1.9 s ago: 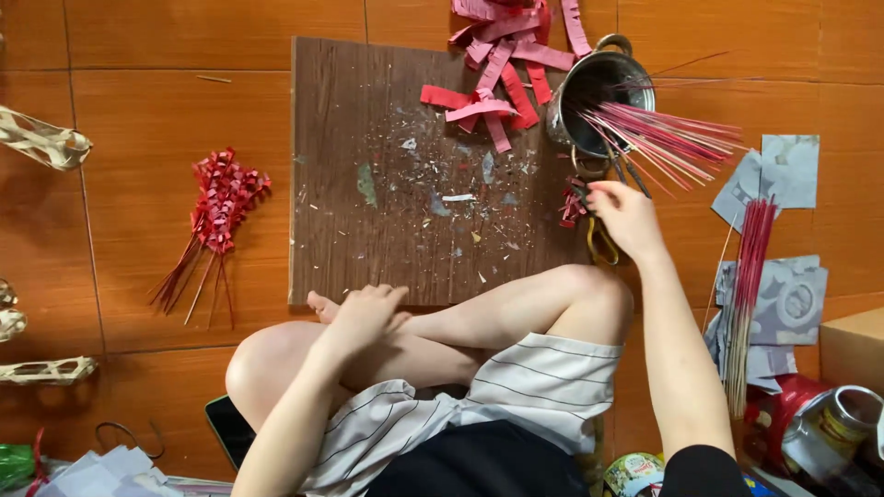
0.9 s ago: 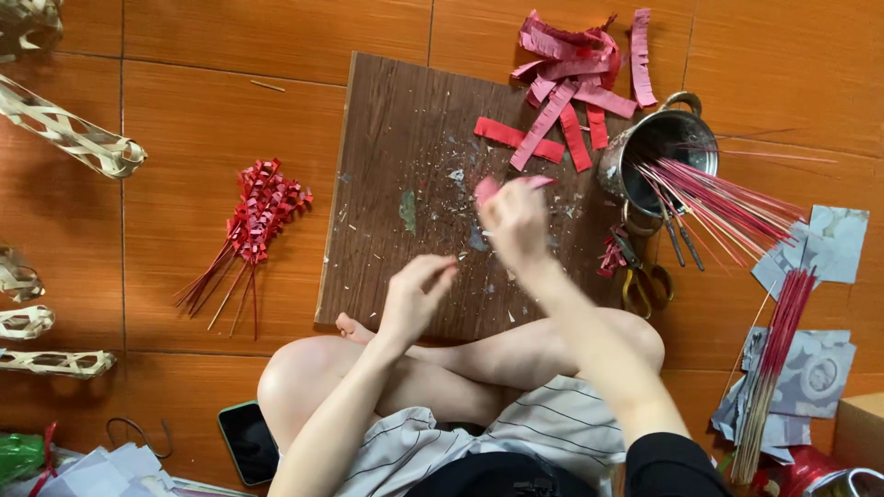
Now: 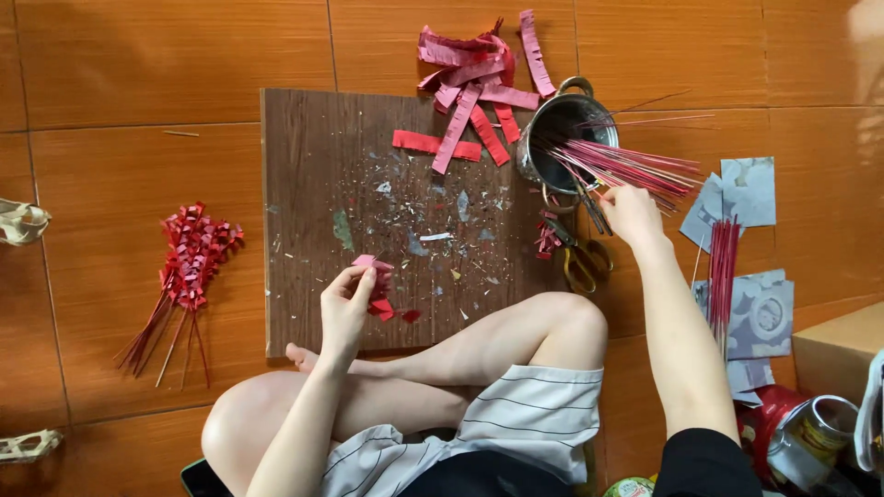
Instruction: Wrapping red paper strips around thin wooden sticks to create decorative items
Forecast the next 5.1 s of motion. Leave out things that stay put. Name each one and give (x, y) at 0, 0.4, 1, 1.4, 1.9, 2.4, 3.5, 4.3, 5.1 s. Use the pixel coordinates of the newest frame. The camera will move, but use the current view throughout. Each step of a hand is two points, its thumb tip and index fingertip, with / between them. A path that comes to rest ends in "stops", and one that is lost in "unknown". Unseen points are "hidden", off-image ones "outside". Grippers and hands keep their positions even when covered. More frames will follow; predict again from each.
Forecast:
pink-red fringed paper strip: (374, 273) (383, 288) (384, 276) (387, 277) (387, 277) (387, 280) (319, 278) (300, 287) (304, 297)
thin red wooden stick: hidden hidden hidden hidden hidden (604, 172) (405, 270) (369, 296) (379, 302)
left hand: (376, 270)/(382, 268) (390, 273)/(389, 262) (389, 277)/(388, 268) (391, 277)/(390, 269) (391, 273)/(390, 263) (385, 276)/(386, 270) (302, 274)/(301, 267) (283, 296)/(294, 280) (300, 300)/(300, 286)
right hand: (600, 204)/(599, 203) (623, 162)/(631, 152) (623, 157)/(623, 155) (642, 138)/(640, 143) (629, 136)/(625, 141) (646, 203)/(642, 199) (457, 318)/(441, 315) (423, 329)/(411, 328) (431, 332)/(417, 331)

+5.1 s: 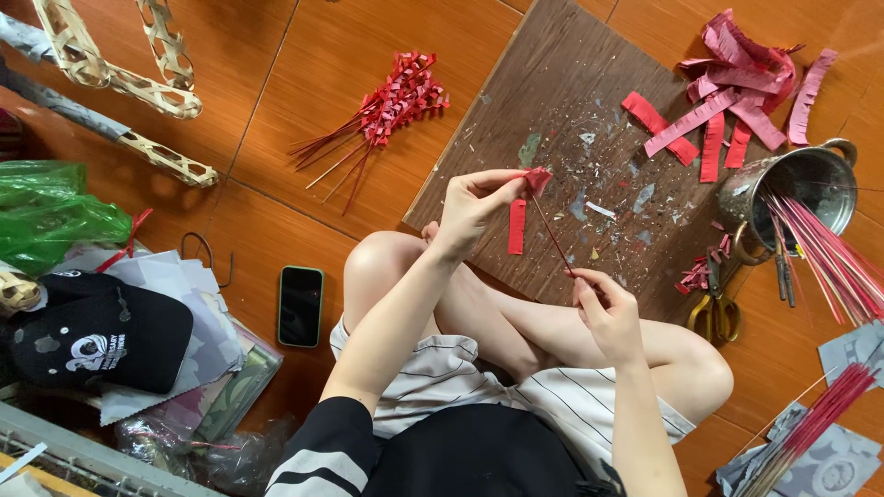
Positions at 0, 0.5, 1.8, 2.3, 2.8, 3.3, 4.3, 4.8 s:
pink-red fringed paper strip: (536, 179) (531, 180) (540, 202) (536, 186) (527, 185) (534, 188) (538, 196) (539, 197)
thin red wooden stick: (550, 229) (548, 234) (536, 238) (538, 234) (535, 235) stops
right hand: (581, 283)/(569, 275) (574, 283)/(576, 273) (555, 285)/(545, 281) (557, 279)/(555, 273) (556, 278)/(552, 274) (556, 281)/(545, 277) (543, 284)/(534, 280) (541, 280)/(528, 277)

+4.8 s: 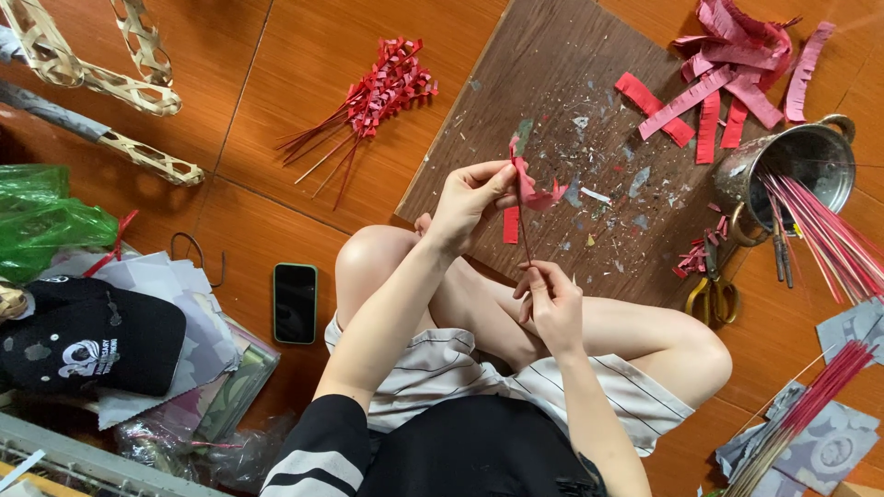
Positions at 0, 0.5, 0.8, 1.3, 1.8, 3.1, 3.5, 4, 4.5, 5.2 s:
thin red wooden stick: (524, 229) (519, 223) (516, 219) (511, 214) (518, 212) (525, 213) (526, 219) (525, 218) (520, 215) (519, 213)
left hand: (513, 168)/(521, 165) (516, 171)/(521, 169) (508, 166)/(515, 167) (511, 170)/(516, 171) (517, 176)/(523, 176) (523, 187)/(525, 182) (523, 194)/(530, 188) (524, 187)/(528, 194) (521, 187)/(520, 191) (525, 187)/(528, 187)

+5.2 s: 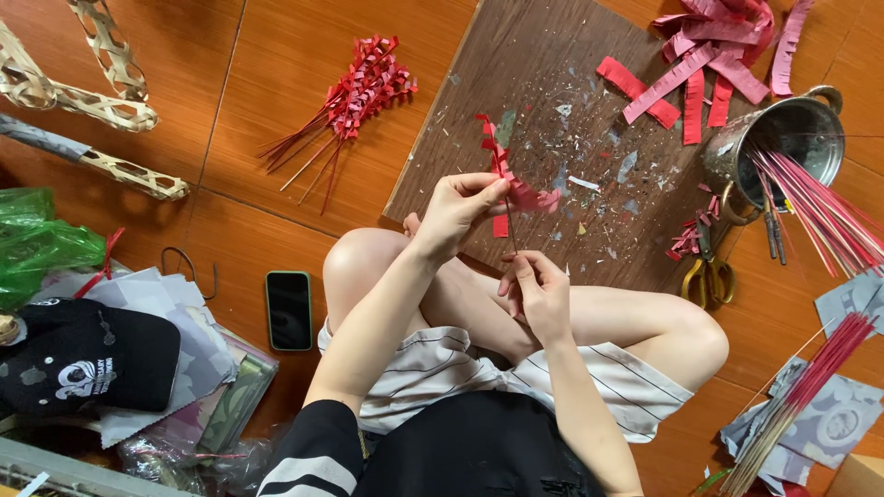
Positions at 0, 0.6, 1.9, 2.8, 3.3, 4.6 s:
pink-red fringed paper strip: (506, 174) (503, 164) (505, 159) (516, 160) (520, 153) (527, 147)
thin red wooden stick: (506, 206) (504, 200) (505, 200) (513, 196) (515, 197) (520, 194)
left hand: (509, 179)/(513, 178) (506, 174)/(507, 175) (529, 184)/(535, 184) (516, 187)/(519, 180) (515, 194)/(520, 189) (520, 196)/(522, 194)
right hand: (520, 258)/(502, 262) (513, 253)/(508, 250) (516, 243)/(505, 242) (517, 246)/(507, 240) (516, 244)/(502, 243) (522, 244)/(502, 249)

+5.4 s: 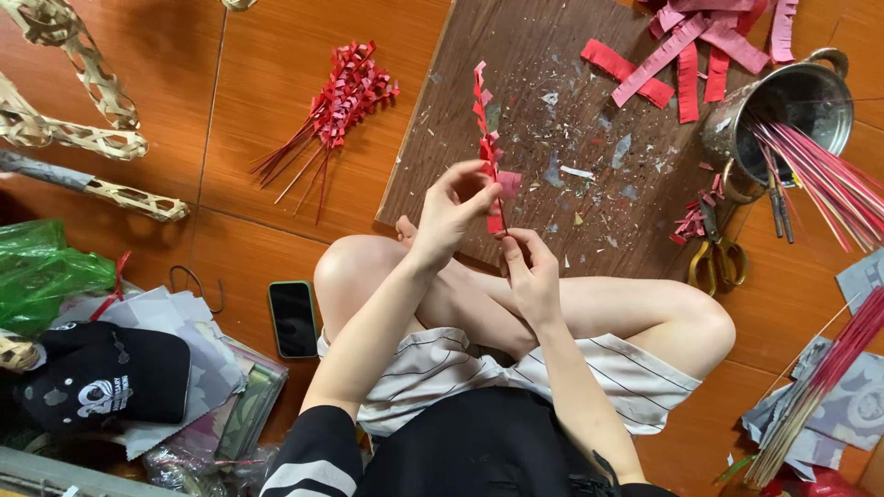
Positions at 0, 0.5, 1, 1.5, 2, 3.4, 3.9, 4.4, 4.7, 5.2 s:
pink-red fringed paper strip: (488, 138) (484, 145) (484, 145) (462, 133) (461, 121) stops
thin red wooden stick: (495, 182) (491, 185) (494, 190) (475, 170) (475, 165) (482, 179) (488, 182) stops
thin red wooden stick: hidden hidden hidden hidden (782, 171) (591, 228) (570, 224) (566, 218) (561, 212) (563, 219)
left hand: (498, 185)/(489, 167) (497, 192)/(493, 186) (497, 193)/(492, 186) (478, 168)/(476, 163) (476, 163)/(480, 158) (484, 166)/(480, 161) (489, 173)/(486, 168) stops
right hand: (507, 238)/(497, 237) (506, 237)/(497, 233) (522, 231)/(518, 220) (789, 210)/(799, 209) (789, 205)/(791, 208) (631, 271)/(622, 260) (628, 266)/(619, 260) (629, 264)/(624, 258) (627, 265)/(620, 260) (626, 267)/(619, 264)

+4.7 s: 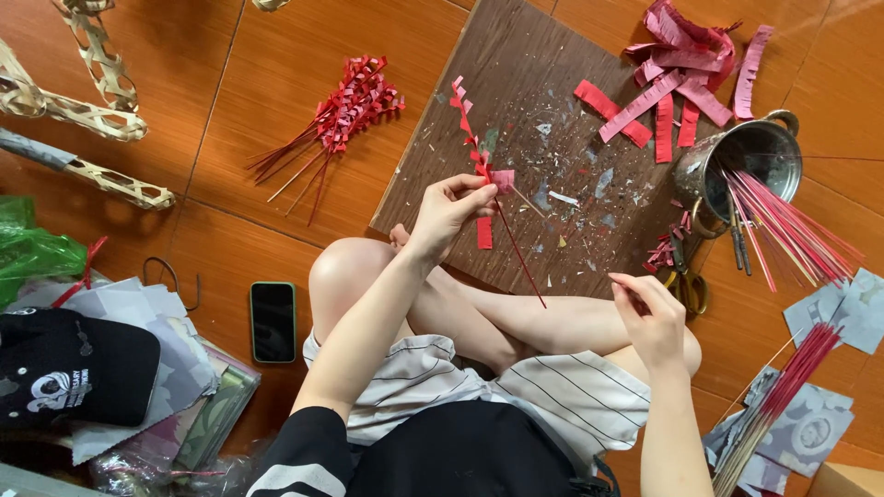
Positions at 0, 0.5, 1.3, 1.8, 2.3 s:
thin red wooden stick: (559, 231) (560, 237) (559, 236) (559, 236) (715, 227)
right hand: (617, 284)/(611, 278) (616, 286)/(610, 282) (619, 281)/(614, 276) (616, 283)/(612, 277) (730, 265)/(728, 258)

